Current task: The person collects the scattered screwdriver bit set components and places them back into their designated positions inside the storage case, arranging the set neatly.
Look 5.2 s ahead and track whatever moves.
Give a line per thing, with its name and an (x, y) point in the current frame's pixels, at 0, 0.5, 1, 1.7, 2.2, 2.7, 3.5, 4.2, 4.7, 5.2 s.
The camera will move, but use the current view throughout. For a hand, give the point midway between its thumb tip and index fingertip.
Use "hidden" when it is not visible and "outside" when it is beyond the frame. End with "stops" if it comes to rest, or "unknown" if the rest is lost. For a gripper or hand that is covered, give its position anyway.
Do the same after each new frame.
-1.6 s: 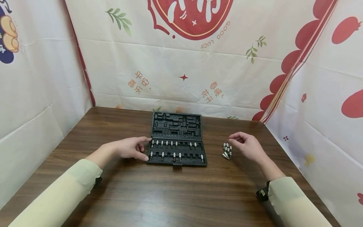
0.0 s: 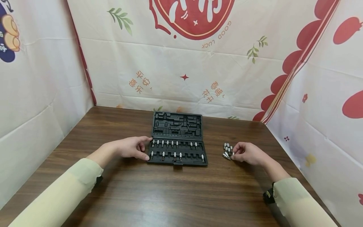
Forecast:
silver screwdriver bit socket: (233, 154) (233, 157) (233, 150) (229, 140) (224, 137) (219, 134) (209, 128) (200, 125) (190, 127) (186, 130)
right hand: (239, 156) (239, 156) (238, 148) (234, 141) (228, 139) (224, 135) (214, 129) (204, 126) (196, 128) (191, 131)

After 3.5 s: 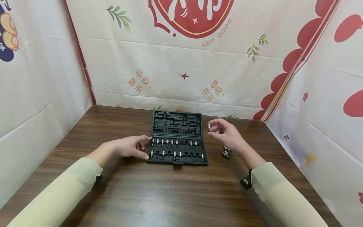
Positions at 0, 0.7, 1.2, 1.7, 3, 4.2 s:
silver screwdriver bit socket: (209, 127) (200, 124) (190, 126) (185, 129) (182, 142) (181, 143)
right hand: (214, 129) (204, 125) (196, 127) (191, 130) (188, 142) (188, 142)

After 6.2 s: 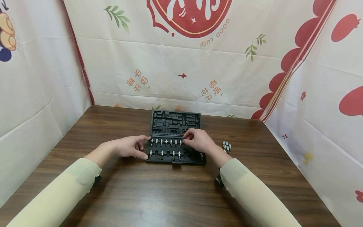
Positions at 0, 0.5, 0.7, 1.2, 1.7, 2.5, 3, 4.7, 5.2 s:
silver screwdriver bit socket: (230, 146) (230, 146) (230, 146) (230, 146) (230, 146) (230, 146) (232, 147) (226, 132) (222, 129)
right hand: (189, 140) (200, 142) (206, 141) (225, 139) (235, 143) (236, 147) (238, 148) (232, 133) (227, 130)

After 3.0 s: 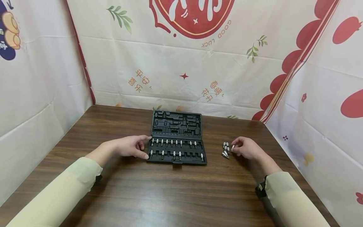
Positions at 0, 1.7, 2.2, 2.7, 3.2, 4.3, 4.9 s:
silver screwdriver bit socket: (233, 148) (227, 133) (222, 130) (216, 129) (210, 128) (198, 132) (194, 133)
right hand: (238, 148) (232, 134) (228, 131) (222, 129) (215, 130) (203, 133) (200, 134)

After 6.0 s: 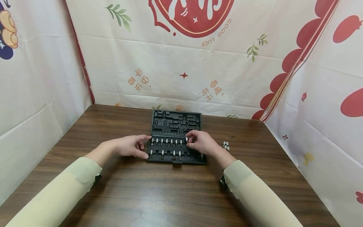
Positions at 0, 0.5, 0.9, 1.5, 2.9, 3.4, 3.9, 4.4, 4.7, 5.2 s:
right hand: (192, 141) (191, 143) (191, 142) (192, 143) (193, 143) (194, 139) (205, 137) (219, 139) (227, 142) (236, 147)

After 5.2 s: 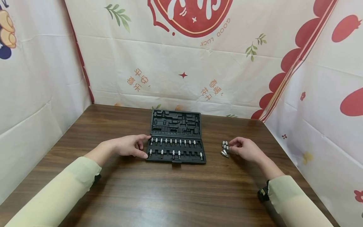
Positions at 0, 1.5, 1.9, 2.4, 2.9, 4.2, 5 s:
silver screwdriver bit socket: (227, 148) (231, 153) (232, 152) (234, 149) (229, 135) (205, 135) (200, 141)
silver screwdriver bit socket: (226, 143) (230, 145) (232, 145) stops
right hand: (235, 146) (237, 152) (238, 151) (240, 145) (234, 135) (211, 135) (206, 140)

